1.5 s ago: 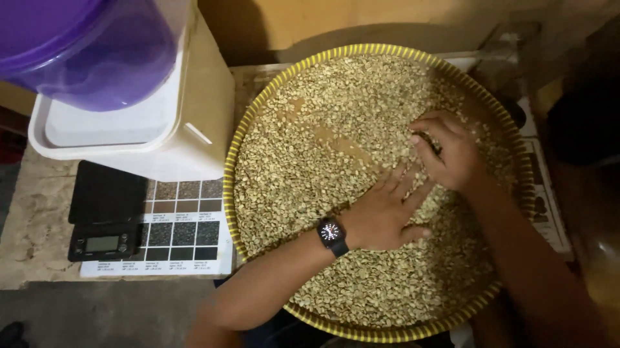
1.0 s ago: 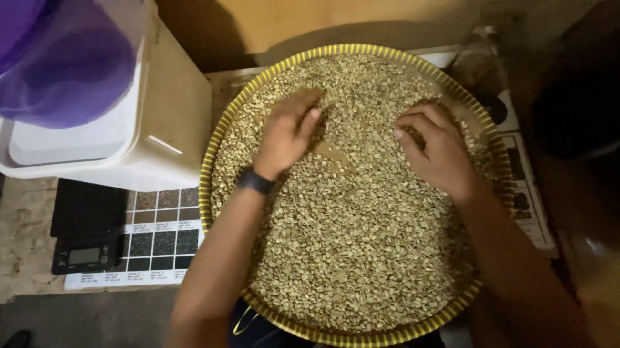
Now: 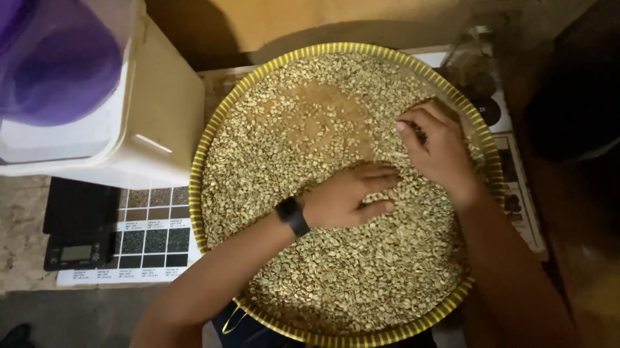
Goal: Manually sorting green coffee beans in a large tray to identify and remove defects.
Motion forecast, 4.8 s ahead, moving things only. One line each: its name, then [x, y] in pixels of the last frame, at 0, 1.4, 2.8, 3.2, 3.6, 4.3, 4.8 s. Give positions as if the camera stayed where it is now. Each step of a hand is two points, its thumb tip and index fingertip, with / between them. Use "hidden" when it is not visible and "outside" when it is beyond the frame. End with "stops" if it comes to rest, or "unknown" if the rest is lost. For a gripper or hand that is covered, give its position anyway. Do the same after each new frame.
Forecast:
left hand: [392, 205]/[404, 180] [324, 174]/[320, 137] [305, 166]/[287, 125] [299, 147]/[272, 108] [368, 119]/[343, 74] [435, 287]/[458, 221] [345, 219]/[324, 158]
right hand: [399, 124]/[398, 120] [399, 128]/[401, 122] [367, 151]/[384, 110] [321, 223]/[309, 172] [377, 133]/[380, 102] [415, 105]/[415, 86] [404, 111]/[410, 95]

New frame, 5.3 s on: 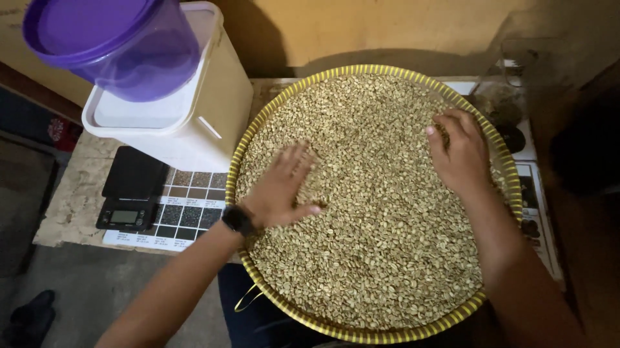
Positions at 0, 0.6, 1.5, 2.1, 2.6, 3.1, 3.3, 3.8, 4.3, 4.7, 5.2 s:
left hand: [326, 209]/[316, 152] [413, 290]/[433, 227] [442, 166]/[424, 114] [419, 212]/[418, 158] [427, 138]/[403, 95] [482, 226]/[486, 165] [478, 268]/[487, 203] [447, 337]/[474, 263] [395, 271]/[398, 199] [472, 252]/[455, 185] [357, 201]/[330, 152]
right hand: [430, 131]/[437, 119] [435, 128]/[438, 118] [447, 123]/[449, 117] [457, 117]/[457, 111] [459, 117]/[459, 113] [469, 113]/[465, 111] [473, 111]/[467, 111] [464, 113]/[454, 111] [457, 116]/[450, 112] [461, 117]/[454, 117] [455, 119]/[452, 115]

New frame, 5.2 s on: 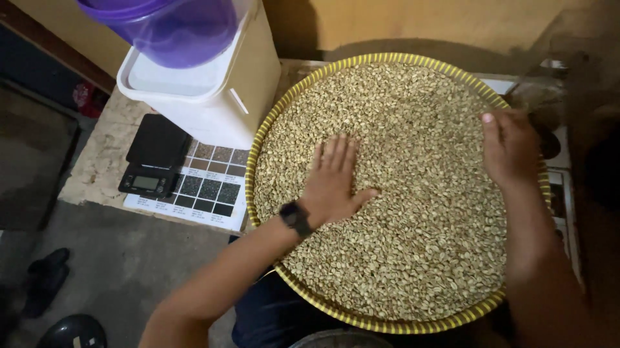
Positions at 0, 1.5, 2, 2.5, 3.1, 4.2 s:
pile of green coffee beans: [397, 191] [386, 198] [389, 198] [399, 190] [393, 189] [385, 195]
left hand: [380, 191]/[355, 141] [489, 173]/[478, 121] [423, 125]/[395, 86] [341, 167]/[328, 119] [463, 288]/[460, 216] [380, 148]/[353, 115]
right hand: [489, 118]/[484, 114] [484, 120]/[481, 120] [480, 121]/[484, 121] [487, 118]/[492, 138] [472, 123]/[472, 128] [566, 120]/[574, 90]

